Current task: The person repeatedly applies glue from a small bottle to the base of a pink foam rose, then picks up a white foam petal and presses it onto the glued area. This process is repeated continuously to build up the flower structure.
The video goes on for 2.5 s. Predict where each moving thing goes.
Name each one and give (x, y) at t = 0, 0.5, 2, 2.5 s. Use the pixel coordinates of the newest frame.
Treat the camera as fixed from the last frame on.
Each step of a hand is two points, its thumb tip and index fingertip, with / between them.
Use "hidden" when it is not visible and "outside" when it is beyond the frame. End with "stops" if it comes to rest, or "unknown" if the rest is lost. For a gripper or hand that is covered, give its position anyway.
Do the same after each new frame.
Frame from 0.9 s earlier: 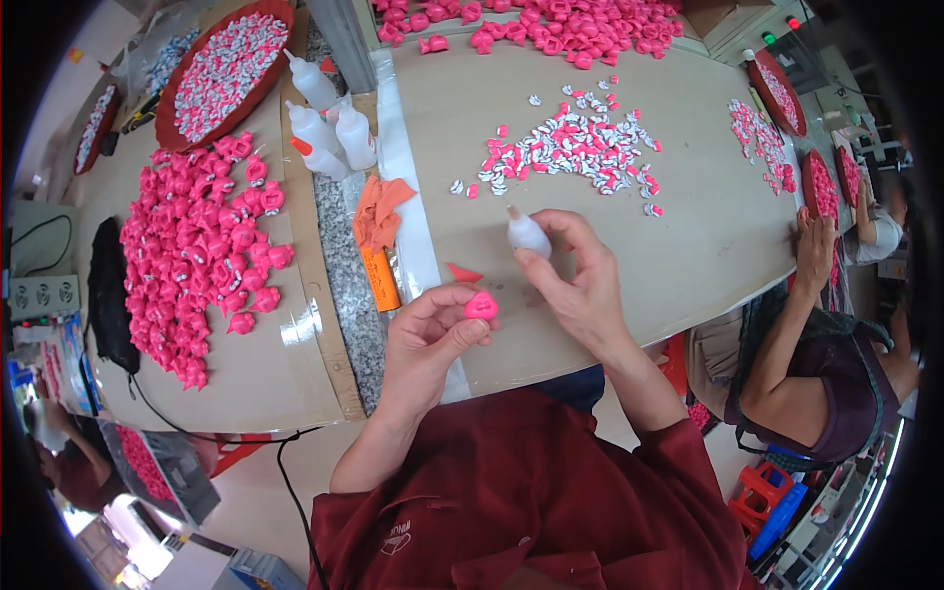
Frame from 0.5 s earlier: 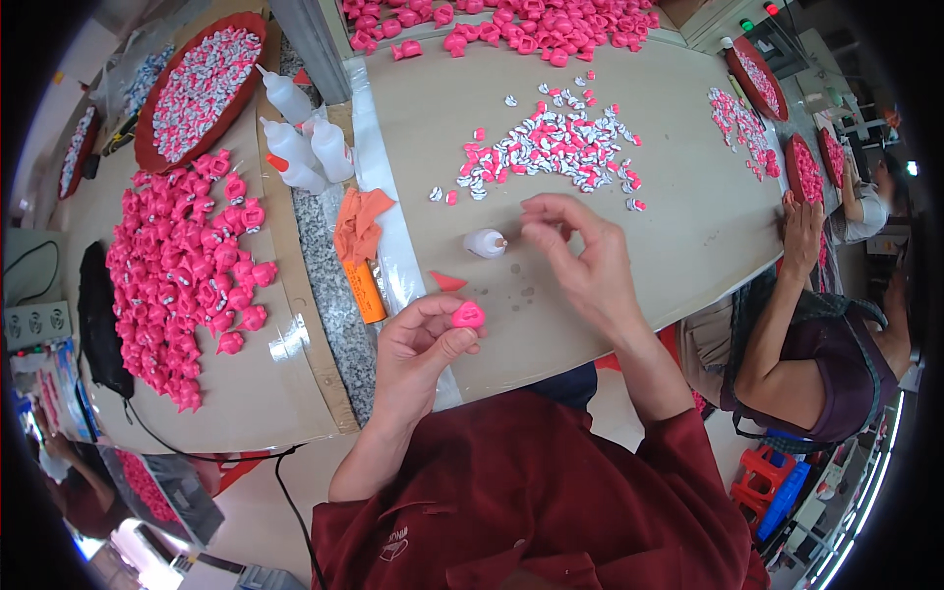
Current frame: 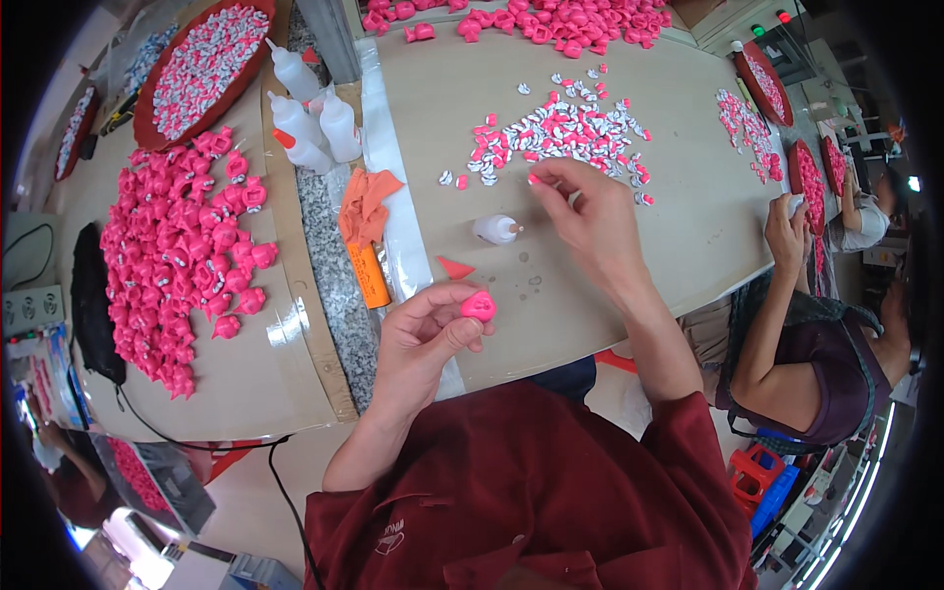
pink foam rose: (478, 307) (517, 321) (523, 336) (514, 324)
small pink and white petal: (533, 178) (537, 315) hidden hidden
left hand: (477, 323)/(476, 296) (517, 338)/(517, 306) (514, 343)/(532, 318) (513, 332)/(520, 308)
right hand: (539, 191)/(541, 181) (549, 321)/(540, 307) (545, 331)/(543, 333) (534, 320)/(536, 323)

